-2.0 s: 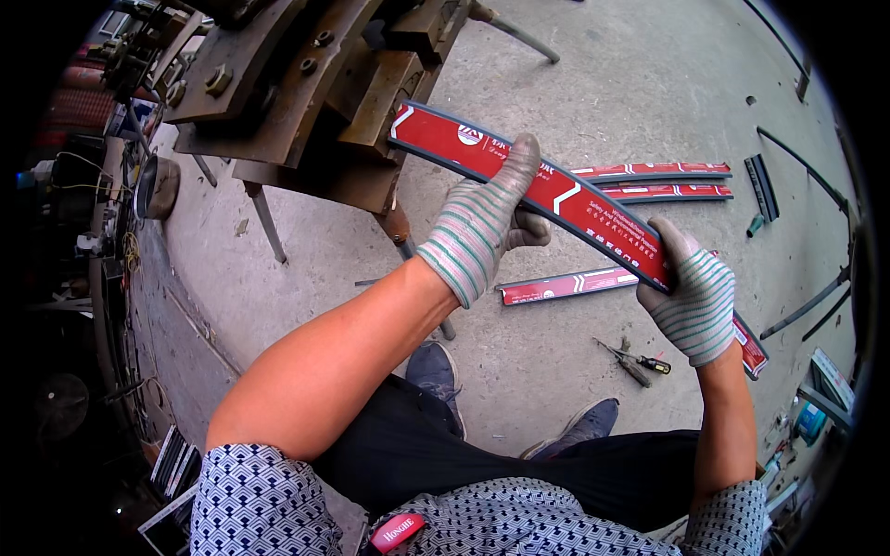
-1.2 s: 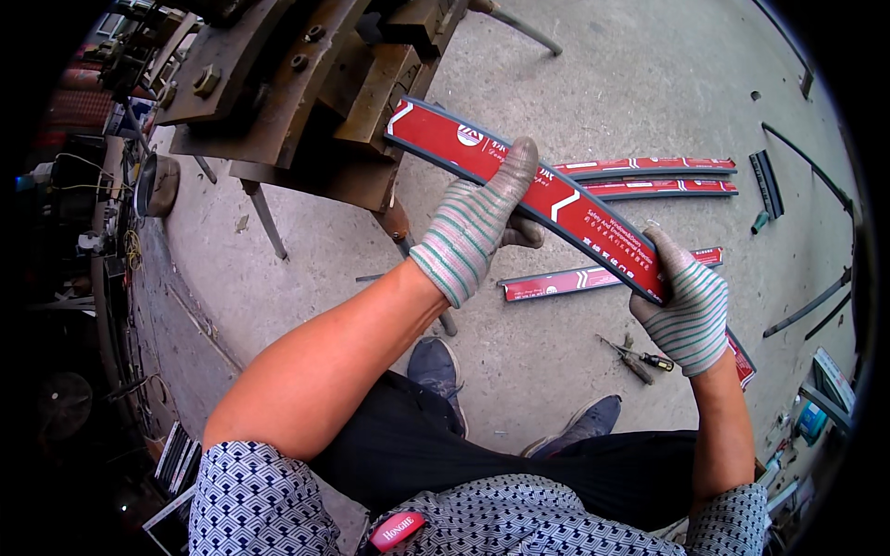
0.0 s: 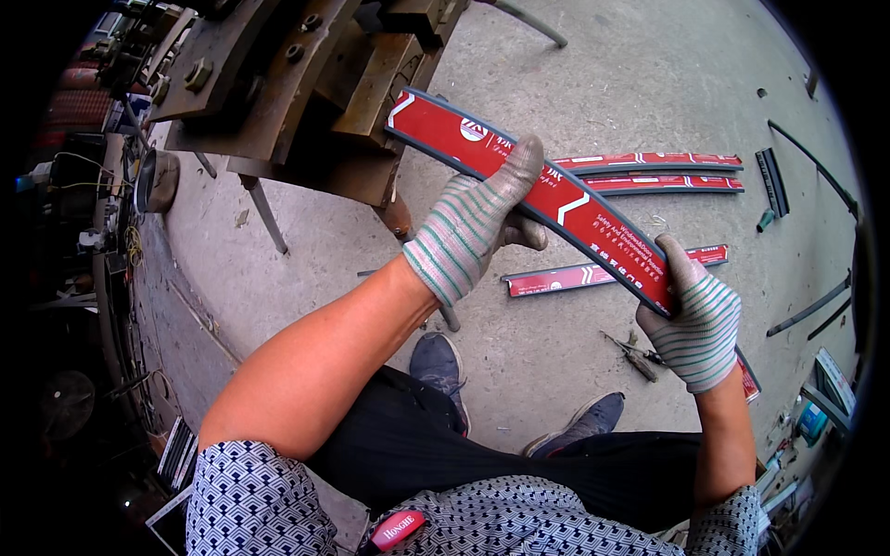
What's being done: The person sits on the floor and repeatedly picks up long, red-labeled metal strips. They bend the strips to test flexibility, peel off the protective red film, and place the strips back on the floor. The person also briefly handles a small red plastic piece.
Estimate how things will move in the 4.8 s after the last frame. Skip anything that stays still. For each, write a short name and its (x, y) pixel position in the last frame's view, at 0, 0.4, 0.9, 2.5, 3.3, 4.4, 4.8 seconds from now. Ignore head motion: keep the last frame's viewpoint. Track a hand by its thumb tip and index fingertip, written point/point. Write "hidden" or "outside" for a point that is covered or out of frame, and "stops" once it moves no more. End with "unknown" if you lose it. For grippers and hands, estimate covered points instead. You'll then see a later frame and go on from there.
curved metal strip with red film: (606, 238) (614, 235) (623, 225) (630, 176) (632, 167) (632, 159) (636, 159)
left hand: (528, 141)/(541, 190) (524, 135)/(545, 186) (522, 127)/(553, 182) (528, 107)/(563, 157) (530, 101)/(564, 153) (530, 90)/(563, 141) (527, 84)/(566, 141)
right hand: (653, 304)/(662, 232) (668, 306)/(673, 229) (683, 294)/(682, 217) (710, 238)/(692, 158) (714, 228)/(698, 151) (706, 210)/(696, 136) (711, 214)/(700, 140)

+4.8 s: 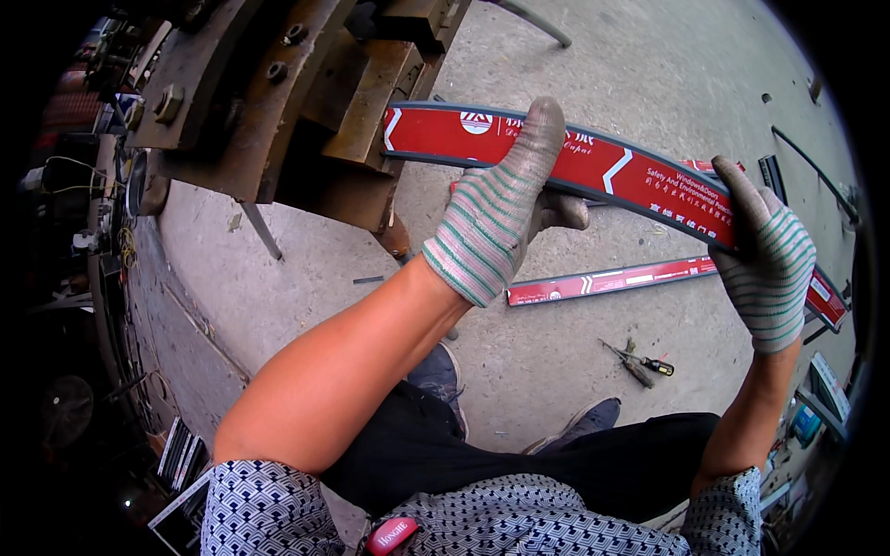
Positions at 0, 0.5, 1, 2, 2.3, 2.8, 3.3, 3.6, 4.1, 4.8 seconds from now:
curved metal strip with red film: (648, 183) (614, 213) (602, 204) (605, 205) (604, 206) (606, 204) stops
left hand: (539, 102)/(576, 162) (529, 118)/(547, 170) (528, 118)/(546, 177) (548, 132)/(552, 172) (550, 134)/(551, 170) (548, 128)/(556, 173) stops
right hand: (718, 237)/(714, 164) (677, 267)/(678, 196) (665, 253)/(657, 180) (650, 242)/(647, 178) (647, 242)/(647, 178) (650, 240)/(649, 177) stops

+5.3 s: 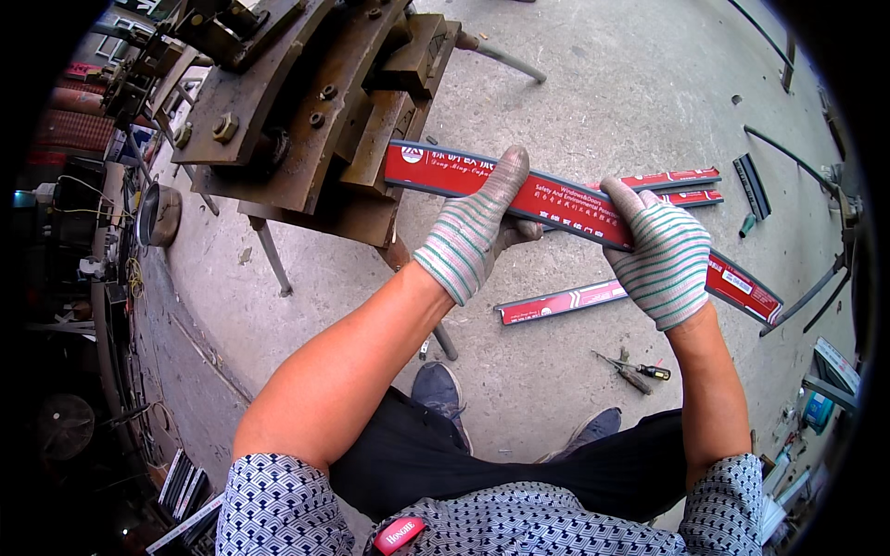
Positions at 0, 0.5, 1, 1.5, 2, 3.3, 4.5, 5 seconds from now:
curved metal strip with red film: (574, 210) (573, 209) (575, 211) (589, 206) (669, 205) (664, 265) (669, 249) (676, 259)
left hand: (520, 153)/(525, 188) (520, 150)/(527, 188) (521, 153)/(526, 186) (536, 152)/(542, 180) (614, 220)/(608, 250) (615, 307)/(592, 295) (646, 245)/(627, 260) (679, 296)/(661, 276)
right hand: (619, 240)/(610, 180) (618, 239)/(608, 180) (616, 239)/(608, 182) (629, 241)/(620, 185) (706, 261)/(705, 206) (688, 296)/(688, 250) (693, 277)/(694, 244) (690, 277)/(697, 247)

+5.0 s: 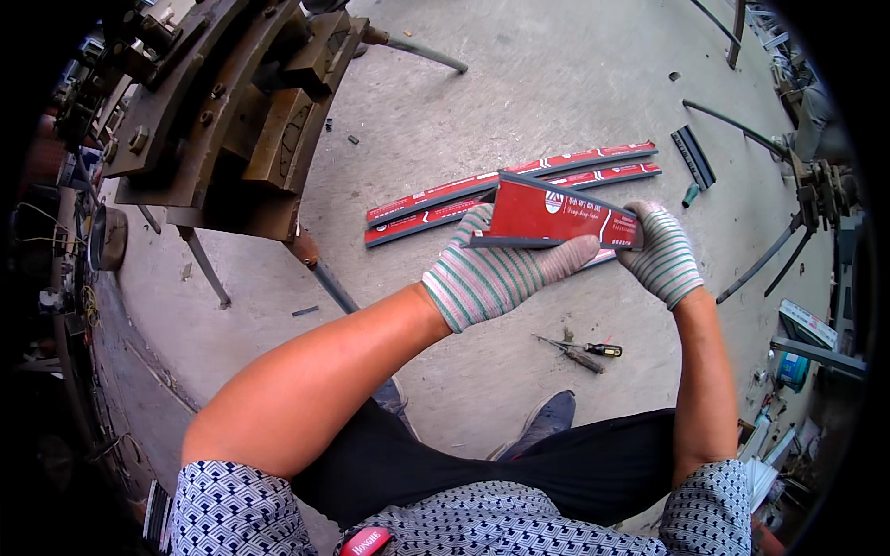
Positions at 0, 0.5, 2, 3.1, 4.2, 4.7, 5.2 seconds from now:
curved metal strip with red film: (601, 224) (591, 226) (576, 226) (575, 285) (579, 293) (548, 298) (547, 297)
left hand: (597, 255)/(579, 240) (591, 260)/(570, 237) (536, 174)/(528, 203) (504, 338)/(470, 326) (509, 348)/(476, 335) (646, 413)/(616, 402) (590, 541)/(617, 471)
right hand: (624, 245)/(627, 213) (612, 255)/(616, 229) (600, 268)/(599, 252) (563, 287)/(557, 276) (532, 323)/(530, 312) (535, 309)/(536, 295) (513, 294)/(517, 285)

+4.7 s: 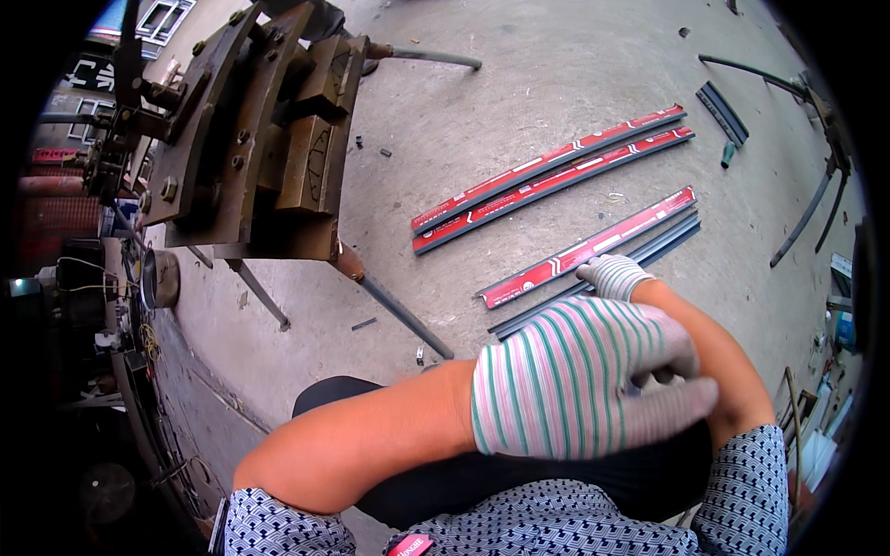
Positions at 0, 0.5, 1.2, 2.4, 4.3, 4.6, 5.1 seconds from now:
curved metal strip with red film: (548, 161) (548, 161) (538, 166) (551, 149) (582, 112) (573, 114) (564, 97)
left hand: (695, 397)/(666, 387) (623, 543)/(660, 465) (553, 391)/(541, 370) (504, 247)/(485, 268) (448, 66)/(466, 84) (455, 61)/(469, 85) (448, 69)/(462, 80)
right hand: (589, 294)/(588, 280) (565, 282)/(568, 273) (538, 192)/(540, 175) (554, 144)/(557, 141) (611, 131)/(607, 118) (603, 141)/(607, 141) (603, 133)/(608, 117)

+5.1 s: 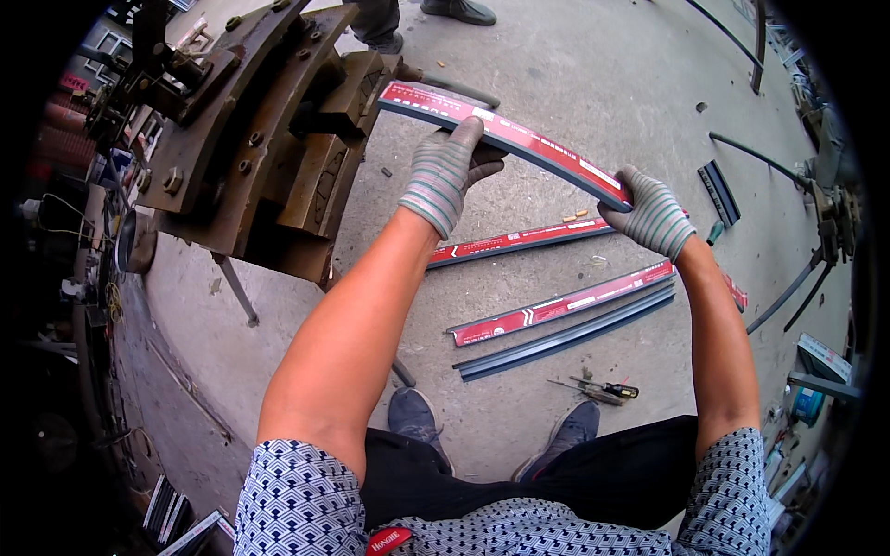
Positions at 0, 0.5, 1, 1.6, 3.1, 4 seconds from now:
curved metal strip with red film: (578, 167) (574, 157) (572, 156) (584, 145) (571, 140) (580, 136)
left hand: (477, 115)/(486, 127) (452, 105)/(469, 117) (444, 104)/(464, 116) (444, 96)/(468, 113) (449, 99)/(473, 113) (443, 95)/(472, 113)
right hand: (605, 206)/(614, 190) (607, 189)/(616, 161) (608, 185)/(617, 157) (622, 177)/(628, 147) (630, 177)/(631, 142) (637, 176)/(636, 142)

